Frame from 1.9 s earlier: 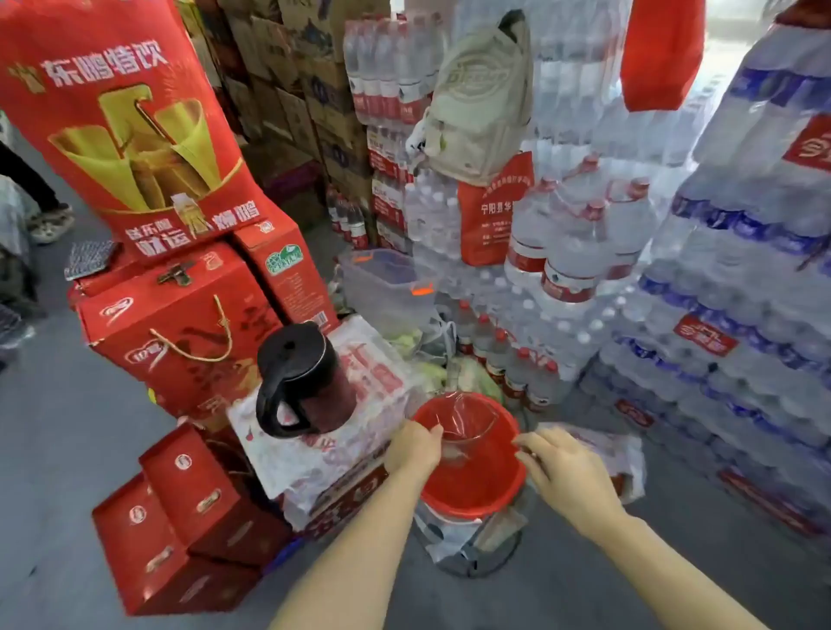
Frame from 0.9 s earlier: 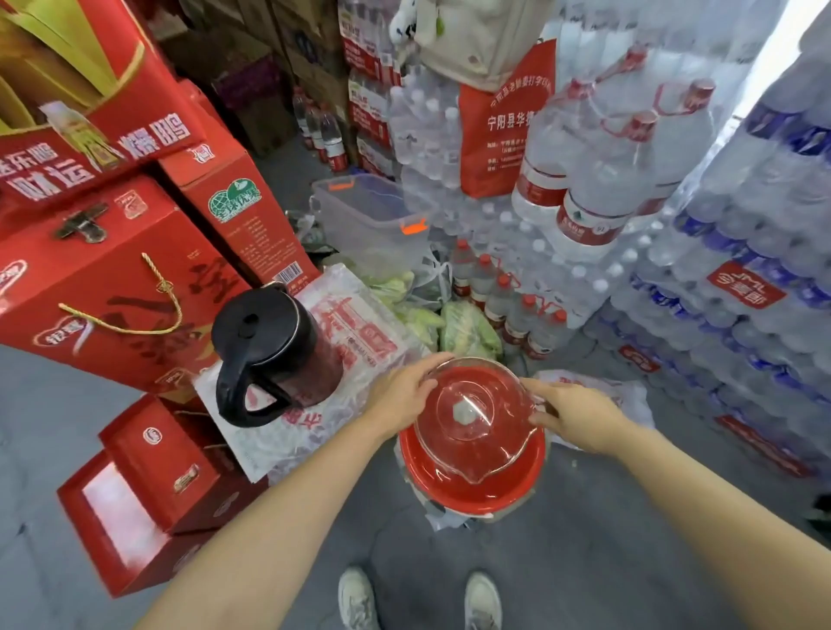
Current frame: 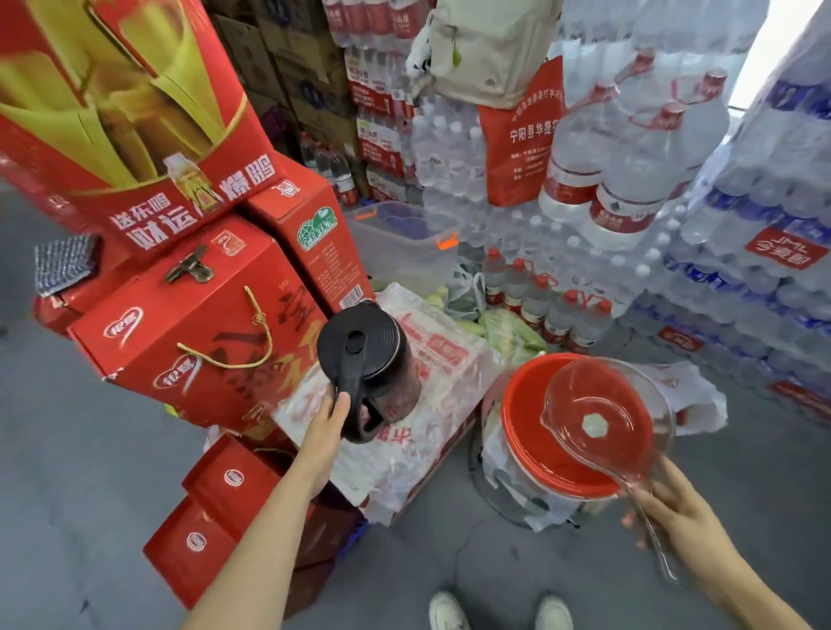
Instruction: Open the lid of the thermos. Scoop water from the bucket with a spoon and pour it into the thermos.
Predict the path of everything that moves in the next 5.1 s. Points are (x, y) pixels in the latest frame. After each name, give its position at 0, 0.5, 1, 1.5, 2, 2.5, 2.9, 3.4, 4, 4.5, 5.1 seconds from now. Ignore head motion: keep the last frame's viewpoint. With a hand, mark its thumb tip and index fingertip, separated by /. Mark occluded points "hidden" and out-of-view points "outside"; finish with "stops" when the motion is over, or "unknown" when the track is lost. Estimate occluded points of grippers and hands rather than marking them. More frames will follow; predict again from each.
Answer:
black and dark red thermos kettle: (370, 366) (382, 351) (382, 351) (387, 348) (392, 354) (392, 353) (394, 355) stops
clear plastic water ladle: (605, 420) (608, 428) (602, 424) (603, 422) (620, 421) (629, 416) (627, 416) (626, 416) (627, 416) (613, 425) (588, 424)
left hand: (352, 385)/(336, 376) (345, 342)/(337, 324) (337, 378)/(341, 358) (369, 300)/(339, 314) (375, 319)/(336, 304) (343, 323)/(341, 307) (336, 323)/(335, 324) (314, 267)/(274, 270) (282, 301)/(257, 292) (362, 394)/(316, 355) (364, 375)/(350, 351)
right hand: (632, 496)/(632, 444) (626, 509)/(642, 448) (619, 499)/(635, 444) (620, 503)/(631, 444) (633, 501)/(668, 443) (642, 496)/(685, 438) (645, 489)/(678, 432) (645, 488)/(675, 431) (643, 496)/(671, 432) (634, 502)/(657, 432) (602, 477)/(625, 430)

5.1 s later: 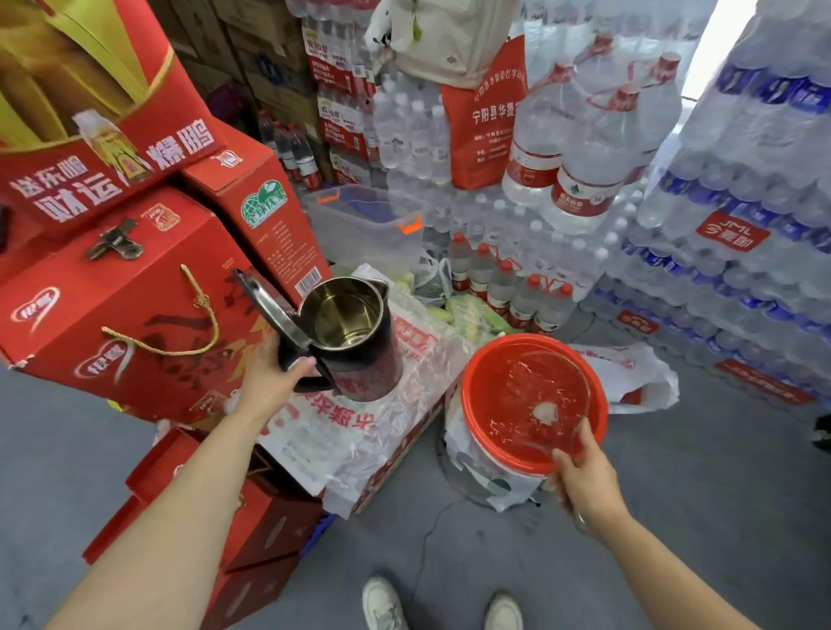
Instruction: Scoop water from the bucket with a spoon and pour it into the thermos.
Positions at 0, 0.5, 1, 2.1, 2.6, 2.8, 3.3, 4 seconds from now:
clear plastic water ladle: (544, 403) (536, 408) (548, 401) (389, 290) (373, 272) (370, 267) (357, 267) (322, 267)
left hand: (315, 359)/(301, 334) (301, 353)/(299, 325) (309, 395)/(270, 357) (308, 324)/(250, 257) (301, 329)/(252, 261) stops
right hand: (556, 454)/(579, 408) (551, 469)/(576, 428) (565, 471)/(592, 428) (427, 348)/(444, 289) (404, 321)/(426, 263) (402, 316)/(421, 256) (397, 320)/(412, 254) (389, 343)/(344, 276)

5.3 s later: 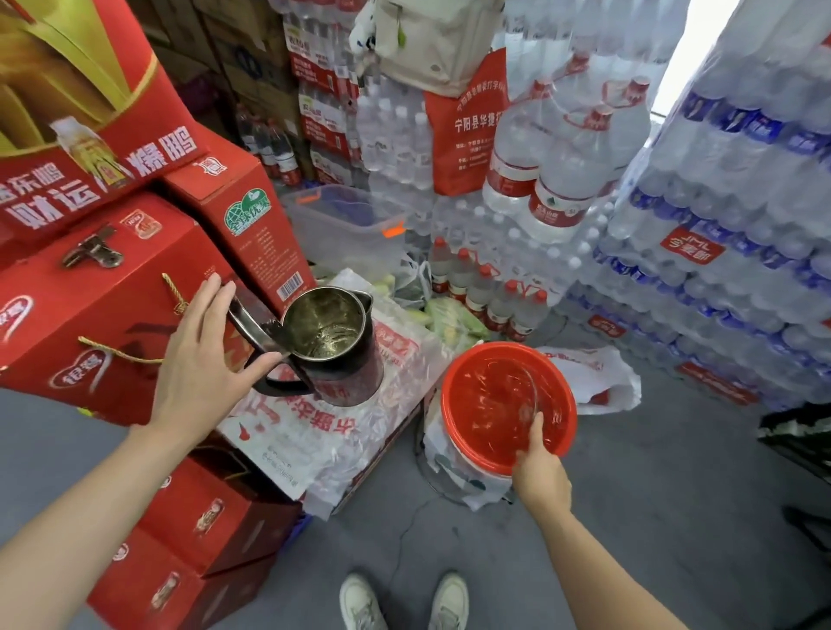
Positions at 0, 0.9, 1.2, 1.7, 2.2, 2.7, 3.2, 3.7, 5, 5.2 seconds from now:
clear plastic water ladle: (504, 400) (514, 379) (434, 313) (354, 274) (358, 265) (353, 268) (333, 271) (356, 265) (521, 411) (523, 404)
right hand: (529, 450)/(546, 406) (544, 443)/(560, 395) (467, 385)/(481, 325) (392, 328)/(409, 267) (395, 317)/(412, 255) (394, 318)/(405, 255) (394, 353)/(361, 288) (385, 328)/(411, 272) (542, 468)/(551, 414) (545, 471)/(556, 416)

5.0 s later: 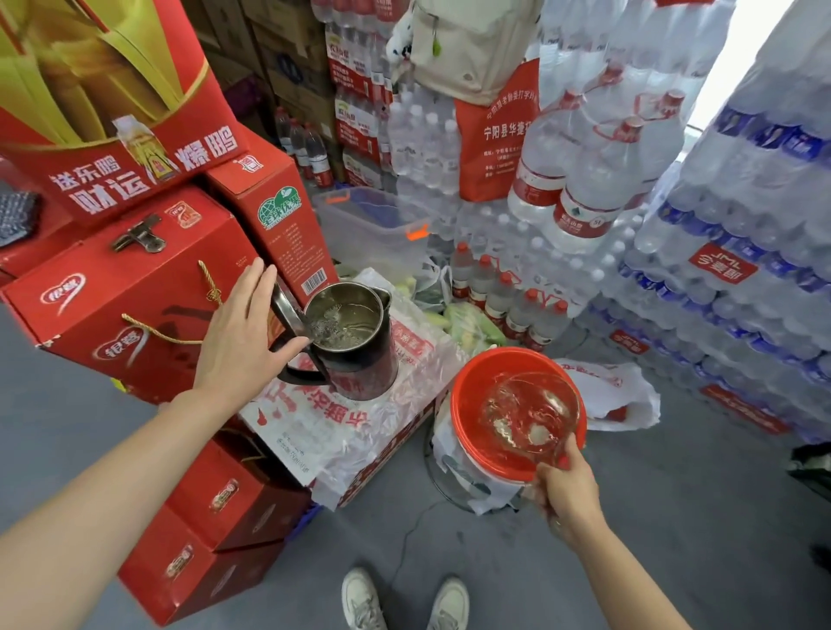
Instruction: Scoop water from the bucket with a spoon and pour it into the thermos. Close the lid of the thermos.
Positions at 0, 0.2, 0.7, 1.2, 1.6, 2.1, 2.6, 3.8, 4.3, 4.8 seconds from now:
clear plastic water ladle: (530, 416) (533, 409) (426, 297) (374, 259) (371, 261) (386, 257) (449, 288) (512, 410) (508, 399) (508, 399)
left hand: (307, 337)/(266, 266) (309, 338)/(264, 265) (308, 342)/(263, 267) (300, 343)/(257, 272) (300, 344)/(257, 272) (302, 343)/(264, 268) (337, 332)/(316, 258) (377, 329)/(375, 289) (348, 312)/(370, 282) (326, 301)/(317, 277)
right hand: (546, 474)/(560, 421) (549, 475)/(564, 423) (449, 370)/(470, 308) (402, 316)/(412, 249) (399, 318)/(400, 249) (407, 320)/(426, 261) (451, 359)/(484, 314) (518, 469)/(532, 459) (338, 318)/(355, 300) (342, 314)/(345, 292)

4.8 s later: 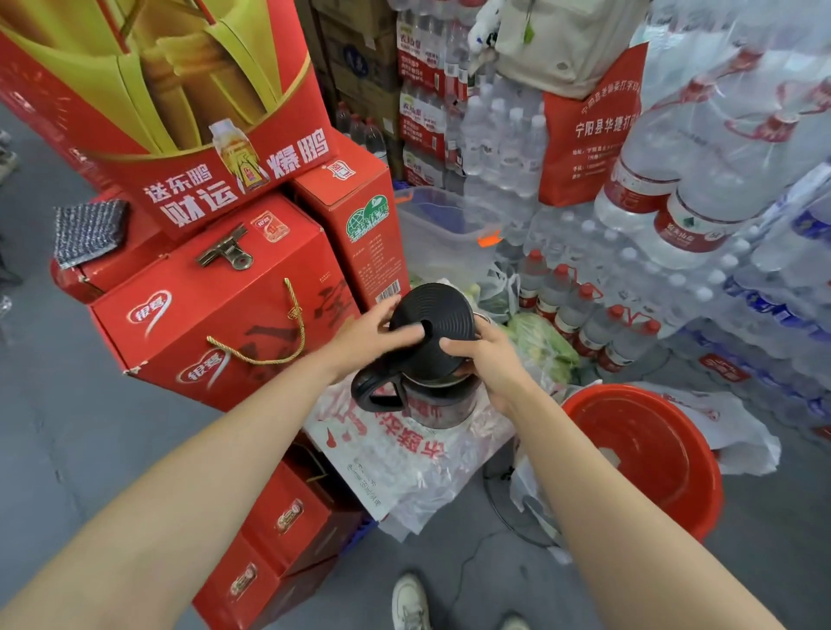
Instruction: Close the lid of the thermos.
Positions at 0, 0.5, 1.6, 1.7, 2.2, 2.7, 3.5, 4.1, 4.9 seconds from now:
black and dark red thermos kettle: (435, 360) (427, 361) (433, 358) (433, 360) (437, 362) (437, 360) (432, 361) (432, 360) (501, 370)
left hand: (422, 330)/(406, 297) (340, 262)/(363, 314) (436, 305)/(440, 291) (437, 310)/(439, 292) (439, 318)/(438, 297) (417, 311)/(417, 296) (385, 371)/(382, 344) (386, 375)/(382, 375) (447, 371)/(440, 334)
right hand: (440, 346)/(441, 318) (342, 396)/(383, 334) (456, 352)/(474, 315) (456, 354)/(474, 319) (470, 349)/(486, 324) (465, 343)/(495, 313) (471, 353)/(475, 319) (473, 353)/(484, 339) (572, 367)/(569, 344)

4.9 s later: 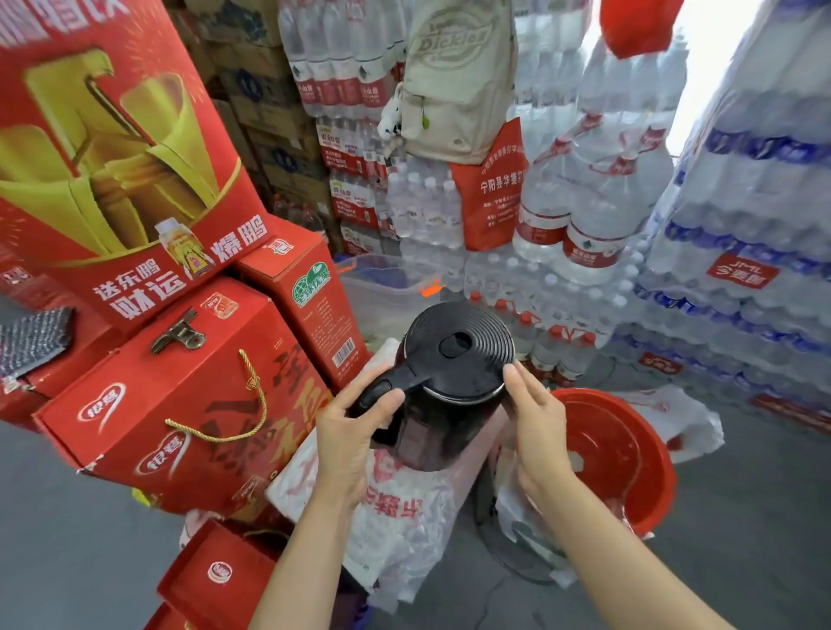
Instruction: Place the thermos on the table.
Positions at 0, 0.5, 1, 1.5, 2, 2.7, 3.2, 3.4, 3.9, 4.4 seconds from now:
black and dark red thermos kettle: (448, 384) (596, 393) outside hidden hidden hidden hidden hidden hidden hidden
left hand: (402, 396)/(389, 365) (539, 394)/(507, 336) outside unknown
right hand: (502, 365)/(501, 351) (680, 387)/(683, 356) outside unknown

